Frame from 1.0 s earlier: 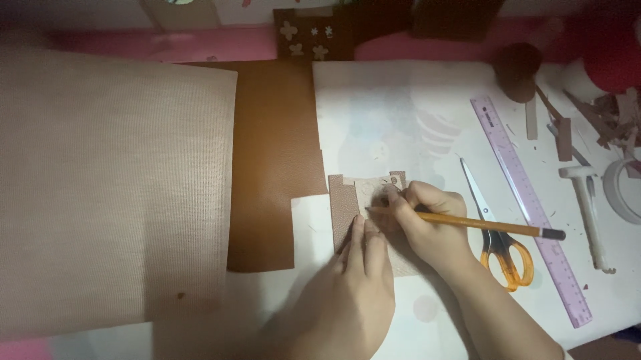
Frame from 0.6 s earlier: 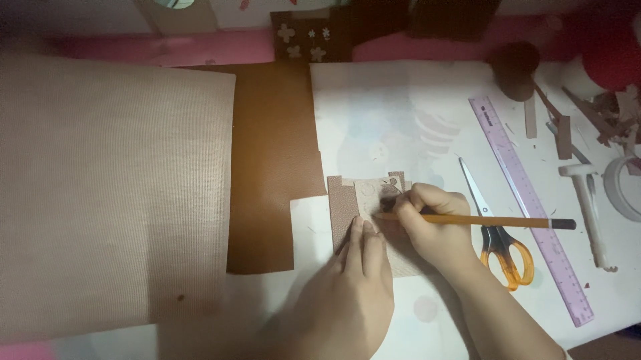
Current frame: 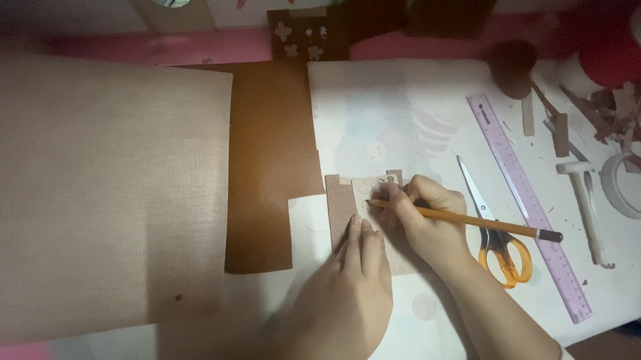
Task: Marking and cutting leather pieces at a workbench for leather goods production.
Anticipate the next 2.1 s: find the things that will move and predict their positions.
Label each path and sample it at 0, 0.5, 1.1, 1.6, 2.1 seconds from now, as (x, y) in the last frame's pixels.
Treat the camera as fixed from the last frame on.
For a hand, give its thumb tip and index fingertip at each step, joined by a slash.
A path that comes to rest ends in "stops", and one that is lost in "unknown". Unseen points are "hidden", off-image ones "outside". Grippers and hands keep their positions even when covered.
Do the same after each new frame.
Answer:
yellow pencil with black end: (465, 219) (471, 218) (483, 212) (464, 216) (479, 222)
right hand: (392, 189)/(403, 215) (398, 199)/(418, 222) (415, 194)/(425, 215) (392, 189)/(408, 214) (408, 190)/(422, 216)

